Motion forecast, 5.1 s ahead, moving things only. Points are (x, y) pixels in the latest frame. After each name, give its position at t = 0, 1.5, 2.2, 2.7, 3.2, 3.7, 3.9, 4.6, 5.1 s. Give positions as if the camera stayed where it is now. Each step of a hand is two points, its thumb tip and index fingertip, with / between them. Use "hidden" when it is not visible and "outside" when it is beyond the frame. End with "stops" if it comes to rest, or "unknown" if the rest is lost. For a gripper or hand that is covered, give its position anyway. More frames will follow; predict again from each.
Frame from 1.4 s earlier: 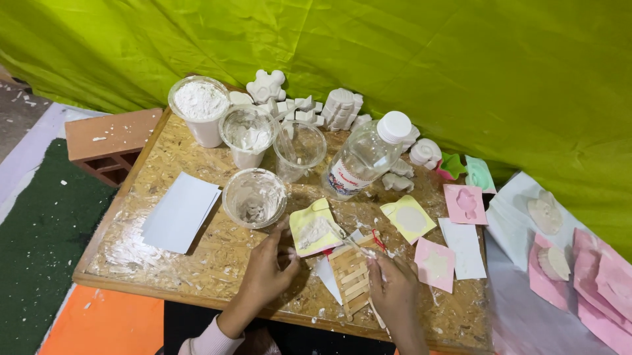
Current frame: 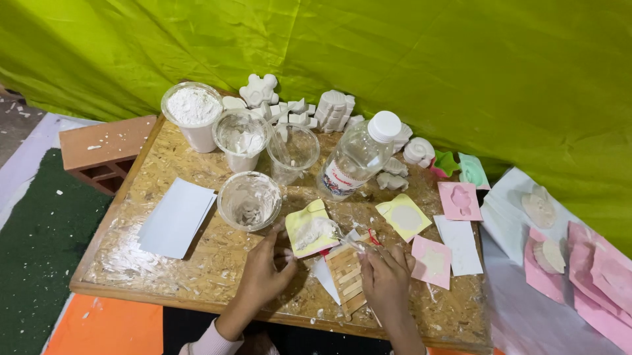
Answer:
thin plaster-coated spreading stick: (350, 242) (346, 250) (325, 245) (321, 249) (326, 252) (324, 242) (321, 261) (337, 249) (328, 249)
right hand: (361, 257)/(363, 253) (370, 264)/(369, 252) (344, 260)/(343, 251) (342, 262)/(341, 248) (349, 278)/(346, 268) (348, 256)/(345, 245) (345, 271)/(341, 265) (352, 269)/(354, 262) (351, 262)/(349, 255)

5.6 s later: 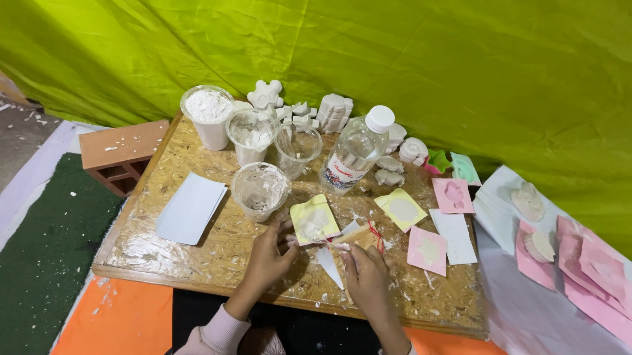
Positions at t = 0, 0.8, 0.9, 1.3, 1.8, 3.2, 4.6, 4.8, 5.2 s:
popsicle-stick fan with red string: (350, 252) (350, 252) (350, 252) (350, 252) (350, 252) (350, 252) (393, 298) outside (399, 308)
thin plaster-coated spreading stick: (329, 243) (340, 230) (344, 233) (329, 247) (324, 246) hidden hidden hidden hidden
left hand: (297, 245)/(287, 209) (299, 246)/(286, 208) (299, 246)/(286, 208) (300, 246)/(289, 213) (301, 248)/(284, 207) (306, 242)/(288, 207) (300, 238)/(297, 217) stops
right hand: (347, 255)/(343, 254) (357, 241)/(358, 237) (361, 241)/(358, 241) (347, 260)/(346, 251) (340, 262)/(337, 256) (378, 303)/(390, 296) (422, 312)/(427, 329) (405, 341)/(405, 333) (437, 323)/(439, 332)

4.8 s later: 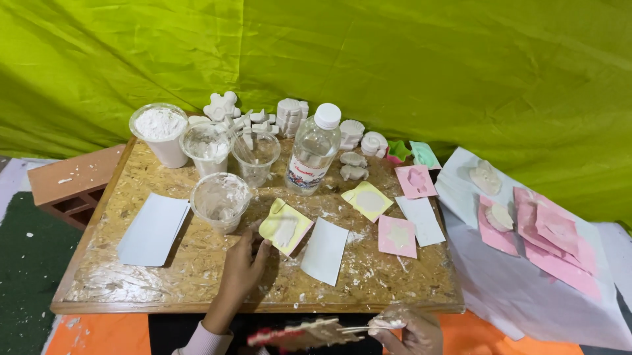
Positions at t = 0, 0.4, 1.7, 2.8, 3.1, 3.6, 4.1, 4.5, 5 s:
popsicle-stick fan with red string: (301, 335) (336, 286) (377, 234) (327, 284) (323, 286) (334, 253) (317, 291) (337, 244) (329, 290)
clear plastic cup with wet plaster residue: (221, 201) (221, 201) (221, 201) (221, 201) (221, 201) (209, 191) (215, 195) (211, 196) (210, 194)
left hand: (269, 240)/(262, 221) (269, 242)/(260, 220) (268, 241)/(261, 221) (268, 242)/(260, 222) (266, 241)/(252, 218) (248, 238)/(245, 213) (242, 239)/(241, 222) (240, 238)/(235, 222) (266, 227)/(265, 215)
right hand: (374, 324)/(375, 316) (405, 302)/(409, 311) (414, 278)/(421, 281) (406, 280)/(409, 285) (404, 283)/(406, 283) (406, 279)/(413, 285) (400, 276)/(408, 277) (412, 271)/(415, 273) (408, 274)/(413, 274)

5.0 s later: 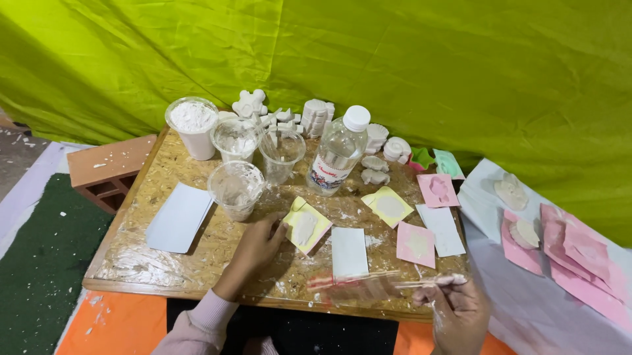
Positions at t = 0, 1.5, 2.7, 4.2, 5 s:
popsicle-stick fan with red string: (355, 290) (342, 271) (337, 289) (413, 230) (469, 281)
left hand: (287, 225)/(286, 212) (291, 207)/(302, 206) (283, 205)/(295, 195) stops
right hand: (428, 283)/(435, 284) (416, 279)/(417, 279) (415, 276)/(421, 279) (450, 270)/(455, 276) (546, 317)/(555, 332)

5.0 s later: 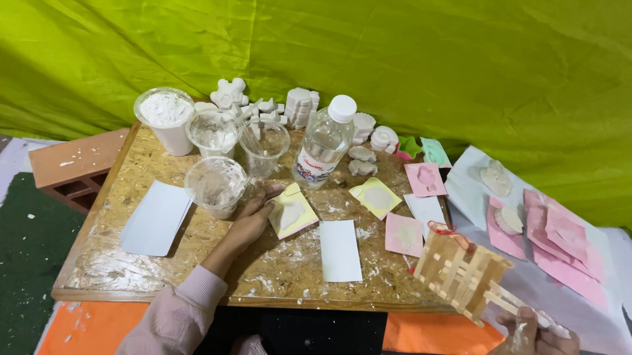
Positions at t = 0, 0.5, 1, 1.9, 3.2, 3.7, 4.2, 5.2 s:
popsicle-stick fan with red string: (459, 273) (459, 280) (419, 322) (413, 240) (357, 249) (379, 238) (346, 285) (357, 268)
right hand: (533, 307)/(542, 321) (531, 314)/(538, 329) (464, 295)/(468, 288) (449, 290)/(452, 300) (419, 283)/(425, 285) (435, 273)/(439, 276) (421, 290)/(428, 284) (428, 283)/(436, 287)

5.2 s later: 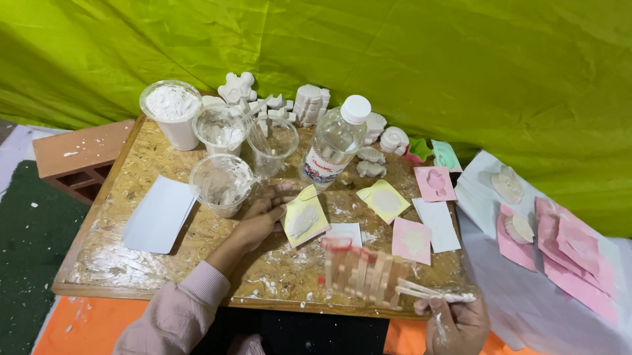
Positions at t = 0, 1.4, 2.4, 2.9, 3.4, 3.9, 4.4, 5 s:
popsicle-stick fan with red string: (363, 274) (355, 319) (423, 284) (437, 259) (388, 284) (383, 253) (382, 255) (389, 261)
left hand: (284, 207)/(291, 189) (282, 241)/(283, 190) (284, 237)/(285, 191) (283, 235)/(285, 190) (285, 234)/(282, 194) (278, 225)/(287, 200) (278, 223)/(287, 200) (280, 213)/(280, 200)
right hand: (437, 294)/(445, 298) (429, 317)/(429, 308) (496, 310)/(493, 312) (494, 301)/(498, 307) (458, 309)/(458, 310) (437, 299)/(441, 301) (436, 293)/(439, 301) (451, 292)/(453, 308)

